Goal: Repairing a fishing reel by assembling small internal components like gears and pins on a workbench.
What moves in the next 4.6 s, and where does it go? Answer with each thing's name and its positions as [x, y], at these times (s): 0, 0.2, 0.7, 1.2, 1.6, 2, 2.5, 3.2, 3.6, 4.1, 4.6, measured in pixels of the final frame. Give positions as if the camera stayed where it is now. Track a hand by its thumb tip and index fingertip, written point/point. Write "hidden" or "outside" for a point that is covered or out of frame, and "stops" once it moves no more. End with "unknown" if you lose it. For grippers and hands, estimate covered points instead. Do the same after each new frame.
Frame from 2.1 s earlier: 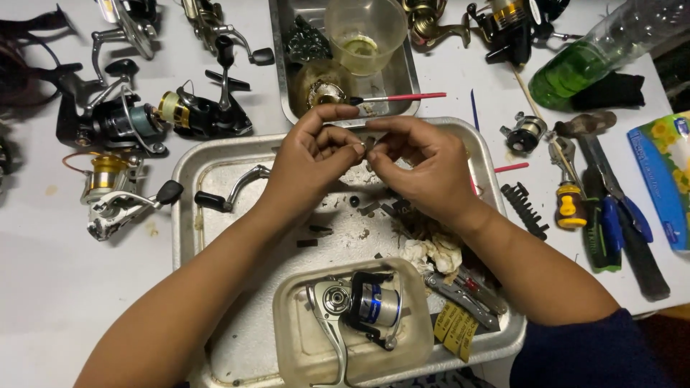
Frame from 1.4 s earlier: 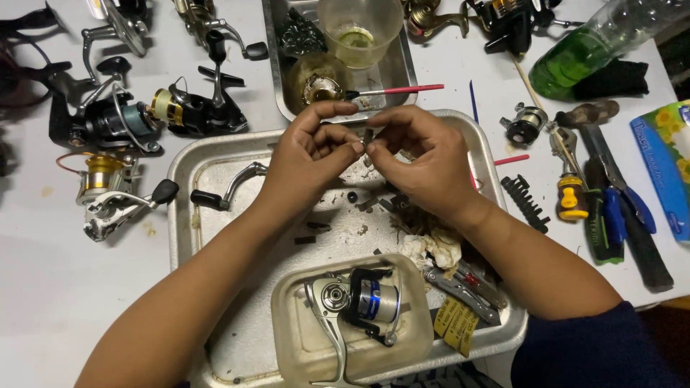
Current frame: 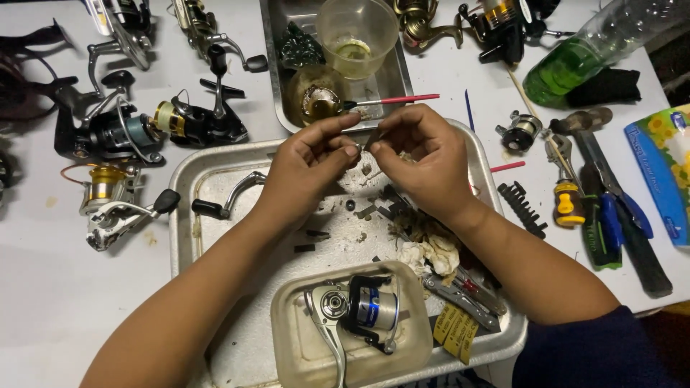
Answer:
small dark piece of sandpaper: [373, 138] [371, 139] [372, 140] [371, 145] [374, 142] [370, 143] stops
left hand: [354, 153]/[355, 116] [355, 153]/[355, 115] [361, 154]/[364, 129] [361, 157]/[359, 142] [362, 159]/[357, 129] [363, 163]/[362, 126] [360, 163]/[362, 125] [360, 162]/[362, 126] [361, 160]/[362, 126] [360, 162]/[360, 129] [361, 160]/[366, 139]
right hand: [374, 144]/[383, 125] [371, 147]/[381, 124] [370, 148]/[377, 127] [369, 149]/[369, 131] [371, 146]/[375, 126] [365, 146]/[371, 131] [365, 150]/[363, 129] [363, 152]/[363, 125] [361, 160]/[361, 131] [368, 152]/[390, 151] [367, 154]/[375, 150]

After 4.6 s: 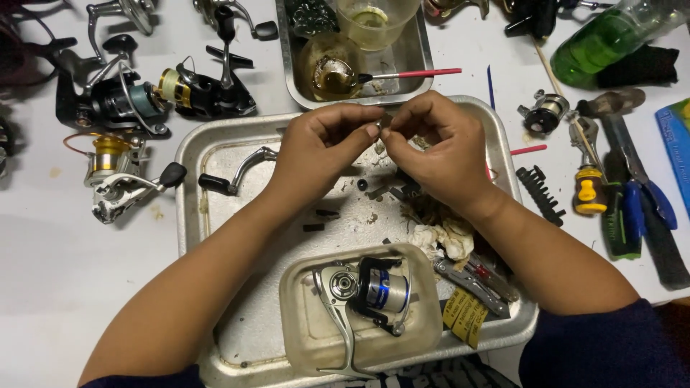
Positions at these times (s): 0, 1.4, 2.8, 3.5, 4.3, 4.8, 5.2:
left hand: [378, 135]/[383, 112] [379, 131]/[383, 124] [381, 134]/[383, 123] [378, 130]/[383, 126] [375, 129]/[379, 123] [371, 132]/[377, 125] [370, 134]/[376, 130]

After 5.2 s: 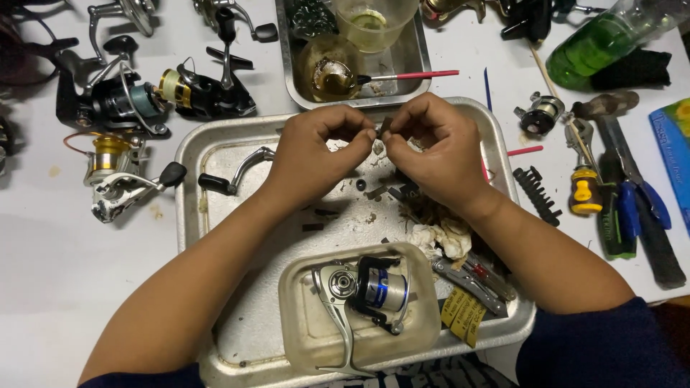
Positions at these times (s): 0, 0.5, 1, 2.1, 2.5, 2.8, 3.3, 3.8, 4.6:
right hand: [383, 133]/[390, 126] [378, 144]/[383, 136] [387, 138]/[391, 131] [386, 131]/[399, 127] [380, 128]/[396, 131] [384, 132]/[392, 130] [386, 127]/[397, 131] [381, 131]/[393, 136] [394, 125]/[413, 132]

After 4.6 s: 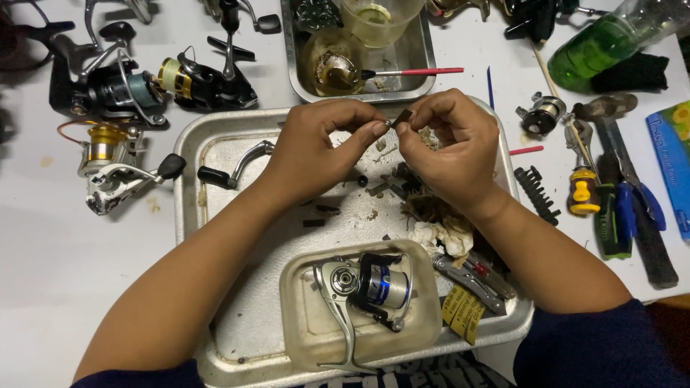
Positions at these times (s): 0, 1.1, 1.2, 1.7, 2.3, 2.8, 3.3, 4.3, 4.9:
tiny metal reel part: [388, 123] [387, 124] [388, 123] [376, 107] [386, 122] [388, 122] [389, 122] [384, 121] [390, 121]
small dark piece of sandpaper: [402, 117] [398, 119] [398, 119] [383, 133] [396, 121] [397, 119] [400, 120] [402, 114] [400, 109]
left hand: [379, 125]/[387, 123] [381, 125]/[388, 126] [380, 124]/[388, 125] [372, 109]/[380, 105] [381, 122]/[388, 115] [381, 124]/[386, 117] [382, 124]/[387, 121] [379, 124]/[383, 122] [386, 122]/[389, 111]
right hand: [401, 119]/[420, 127] [391, 123]/[411, 131] [391, 123]/[410, 132] [378, 137]/[387, 135] [394, 124]/[403, 130] [400, 125]/[406, 127] [397, 126]/[403, 128] [404, 121]/[414, 117] [401, 111]/[412, 107]

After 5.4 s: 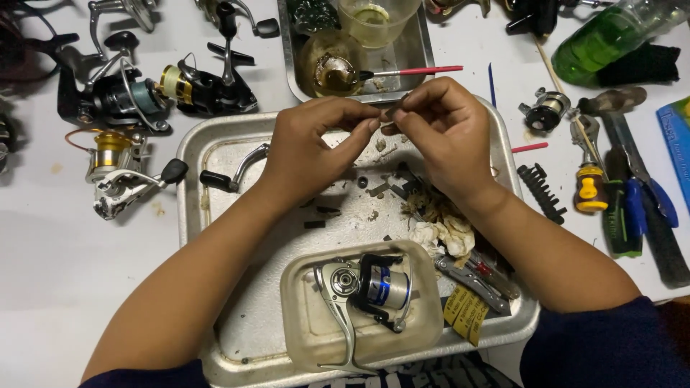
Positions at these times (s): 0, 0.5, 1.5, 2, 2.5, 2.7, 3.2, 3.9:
small dark piece of sandpaper: [394, 109] [397, 112] [391, 119] [392, 119] [388, 124] stops
left hand: [378, 122]/[381, 112] [375, 125]/[377, 106] [377, 130]/[368, 92] [376, 131]/[372, 97] [376, 134]/[374, 99] [375, 135]/[373, 100] [375, 133]/[373, 100] [377, 132]/[364, 116]
right hand: [394, 114]/[406, 106] [395, 121]/[404, 118] [391, 123]/[400, 123] [393, 123]/[399, 125] [392, 125]/[396, 128] stops

